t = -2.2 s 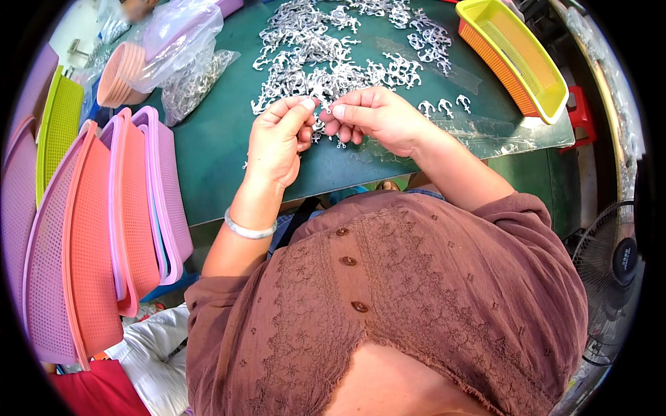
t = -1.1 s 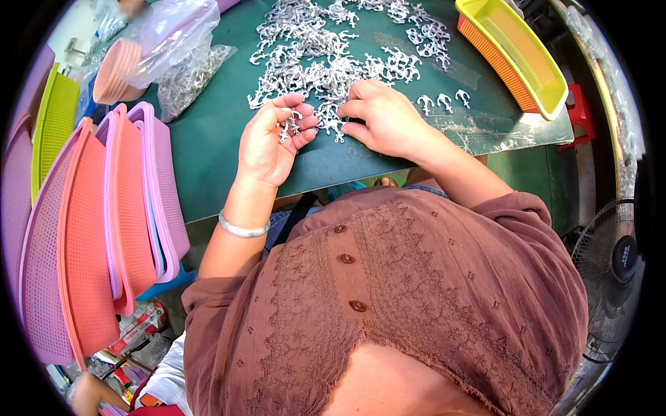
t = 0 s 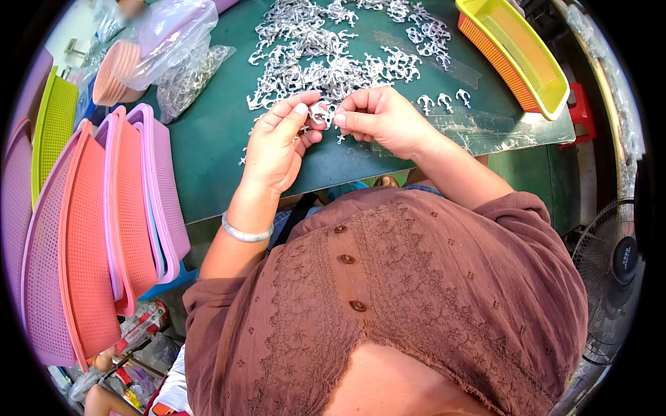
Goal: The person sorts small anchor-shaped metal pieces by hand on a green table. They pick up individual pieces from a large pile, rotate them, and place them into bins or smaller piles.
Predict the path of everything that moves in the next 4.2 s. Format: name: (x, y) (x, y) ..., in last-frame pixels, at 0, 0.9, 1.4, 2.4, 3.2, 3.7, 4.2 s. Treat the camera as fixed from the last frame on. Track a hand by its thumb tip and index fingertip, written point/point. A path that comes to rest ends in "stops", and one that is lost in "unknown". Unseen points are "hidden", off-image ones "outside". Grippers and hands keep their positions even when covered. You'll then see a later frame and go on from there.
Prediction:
handful of metal anchor pieces: (304, 128) (303, 136) (309, 141) (295, 135) (308, 128) (306, 134) (303, 129)
silver metal anchor piece: hidden (344, 133) (331, 120) hidden hidden hidden hidden
silver metal anchor piece: hidden hidden hidden hidden (349, 83) (329, 98) (310, 117)
left hand: (305, 105)/(316, 98) (306, 118)/(314, 109) (316, 115)/(321, 116) (286, 119)/(298, 111) (315, 95)/(318, 98) (309, 100)/(318, 97) (296, 102)/(309, 104)
right hand: (336, 117)/(335, 124) (355, 129)/(360, 127) (350, 116)/(345, 130) (347, 101)/(352, 89) (354, 76)/(345, 82) (347, 95)/(345, 106) (343, 106)/(341, 108)

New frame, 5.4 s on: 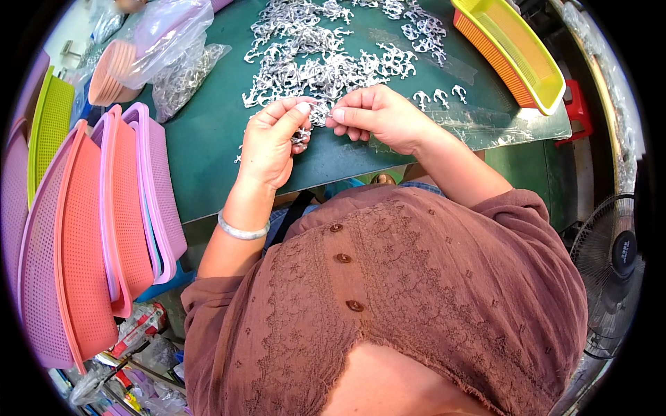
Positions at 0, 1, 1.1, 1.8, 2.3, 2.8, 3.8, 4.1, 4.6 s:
handful of metal anchor pieces: (301, 136) (291, 134) (291, 134) (295, 115) (290, 117) hidden hidden hidden hidden
silver metal anchor piece: hidden hidden (322, 79) (309, 80) (306, 84) (328, 97) (338, 91) (339, 80) (332, 96)
left hand: (303, 106)/(312, 103) (293, 108)/(300, 101) (294, 106)/(301, 100) (302, 80)/(302, 78) (295, 79)/(295, 87) (291, 86)/(295, 85) (158, 5)/(164, 0) (170, 3)/outside (323, 86)/(324, 84)
right hand: (334, 115)/(330, 125) (331, 72)/(326, 66) (329, 73)/(325, 67) (316, 94)/(308, 80) (308, 97)/(298, 73) (325, 82)/(314, 84) (339, 95)/(323, 84) (345, 89)/(322, 61) (337, 106)/(325, 67)

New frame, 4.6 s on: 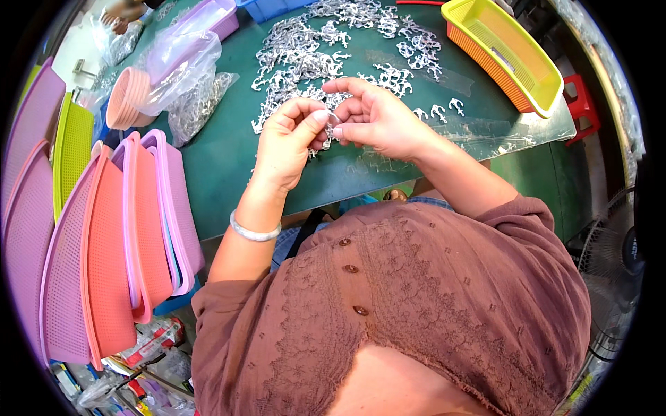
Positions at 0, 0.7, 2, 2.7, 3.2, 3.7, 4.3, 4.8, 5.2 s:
handful of metal anchor pieces: hidden hidden (310, 149) (296, 152) (301, 145) (304, 140) (291, 146) (302, 150) (305, 150)
silver metal anchor piece: (331, 122) (288, 144) hidden hidden hidden hidden hidden hidden hidden
silver metal anchor piece: hidden hidden hidden (321, 118) (314, 123) (317, 131) hidden hidden hidden
left hand: (322, 112)/(324, 110) (272, 134)/(291, 123) (306, 124)/(317, 125) (292, 133)/(300, 125) (300, 115)/(302, 120) (296, 120)/(310, 113) (290, 129)/(295, 124) (305, 121)/(311, 118) (307, 125)/(313, 118)
right hand: (336, 131)/(324, 94) (352, 122)/(345, 112) (329, 133)/(324, 129) (330, 118)/(329, 114) (325, 123)/(322, 132) (325, 135)/(326, 136) (342, 102)/(346, 92) (338, 123)/(333, 114) (334, 127)/(335, 121)

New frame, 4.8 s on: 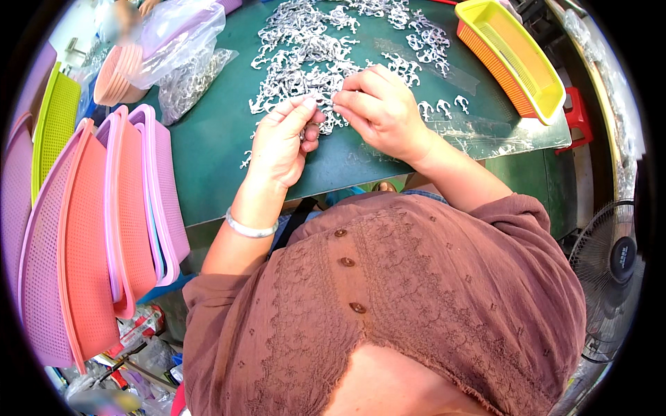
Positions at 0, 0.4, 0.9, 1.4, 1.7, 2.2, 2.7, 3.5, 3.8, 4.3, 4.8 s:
handful of metal anchor pieces: (304, 133) (306, 133) (300, 125) (300, 135) (303, 136) (310, 138) (302, 135) (290, 129) (287, 132) (295, 132) (303, 133)
silver metal anchor piece: (328, 103) (327, 105) (308, 112) hidden hidden hidden hidden hidden hidden hidden hidden
left hand: (310, 103)/(315, 100) (312, 107)/(317, 100) (296, 104)/(310, 100) (308, 109)/(310, 103) (312, 107)/(317, 103) (319, 110)/(322, 107) (311, 104)/(315, 105) (285, 109)/(291, 106) (287, 112)/(291, 103) (316, 107)/(319, 109) (310, 101)/(315, 103)
right hand: (344, 108)/(341, 98) (340, 112)/(340, 105) (356, 89)/(354, 79) (341, 88)/(341, 83) (344, 91)/(340, 87) (349, 94)/(340, 90) (347, 104)/(340, 113) (346, 104)/(343, 94) (341, 107)/(342, 99) (332, 102)/(331, 105) (333, 112)/(328, 119)

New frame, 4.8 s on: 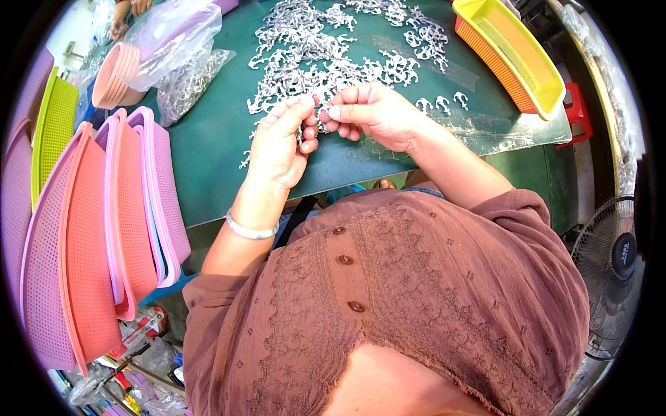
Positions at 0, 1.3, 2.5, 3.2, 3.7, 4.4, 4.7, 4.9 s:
handful of metal anchor pieces: (302, 132) (292, 146) (312, 133) (304, 121) (300, 126) (313, 118) (312, 122) (308, 123)
silver metal anchor piece: (323, 113) (453, 94) stops
silver metal anchor piece: hidden hidden (329, 82) (320, 102) (309, 115) hidden hidden hidden
silver metal anchor piece: hidden hidden hidden hidden hidden (330, 86) (330, 101) (325, 101)
left hand: (308, 100)/(313, 102) (296, 123)/(307, 114) (319, 86)/(320, 90) (302, 88)/(322, 88) (301, 102)/(312, 102) (319, 88)/(321, 90) (314, 93)/(322, 90) (307, 90)/(328, 88)
right hand: (332, 111)/(326, 117) (461, 86)/(462, 81) (338, 78)/(333, 86) (334, 106)/(334, 110) (360, 74)/(361, 65) (339, 76)/(332, 85) (344, 102)/(336, 112) (339, 108)/(337, 112)

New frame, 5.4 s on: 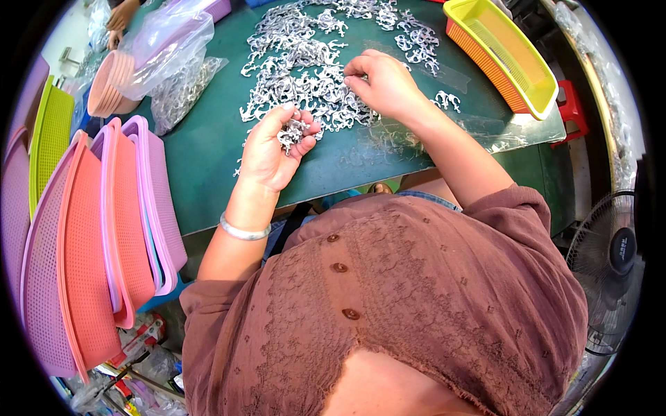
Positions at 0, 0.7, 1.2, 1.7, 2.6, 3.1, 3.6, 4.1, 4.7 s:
handful of metal anchor pieces: (291, 134) (301, 135) (303, 144) (298, 147) (292, 166) (298, 158) (292, 162) (268, 164) (274, 150)
left hand: (289, 110)/(296, 109) (299, 101)/(311, 106) (304, 113)/(309, 116) (295, 119)/(300, 117) (297, 129)/(304, 133) (296, 125)/(299, 121) (285, 128)/(301, 124) (261, 133)/(274, 132) (290, 143)/(289, 128)
right hand: (349, 81)/(351, 74) (342, 87)/(343, 87) (337, 123)/(336, 118) (334, 123)/(322, 107) (331, 126)/(326, 122) (324, 139)/(319, 145) (320, 144)/(317, 144) (316, 141)/(320, 131) (316, 130)/(306, 121)

